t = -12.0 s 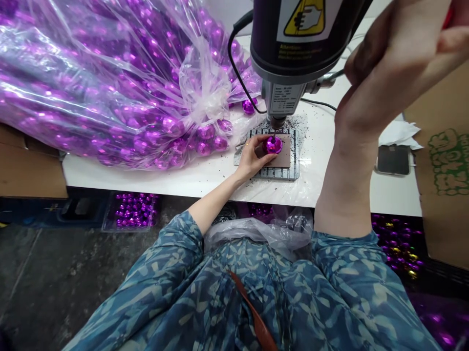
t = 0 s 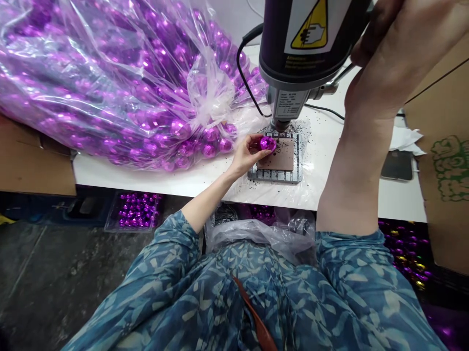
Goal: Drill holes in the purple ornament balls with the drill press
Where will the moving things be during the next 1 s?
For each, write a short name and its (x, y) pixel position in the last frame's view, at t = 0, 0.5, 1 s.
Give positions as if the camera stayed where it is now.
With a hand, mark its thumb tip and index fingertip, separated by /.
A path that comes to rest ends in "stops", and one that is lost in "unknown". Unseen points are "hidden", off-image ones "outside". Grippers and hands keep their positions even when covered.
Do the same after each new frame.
shiny purple ornament ball: (267, 144) (278, 148) (277, 148)
left hand: (272, 152)/(263, 136) (280, 158)/(273, 140) (281, 159)/(273, 142)

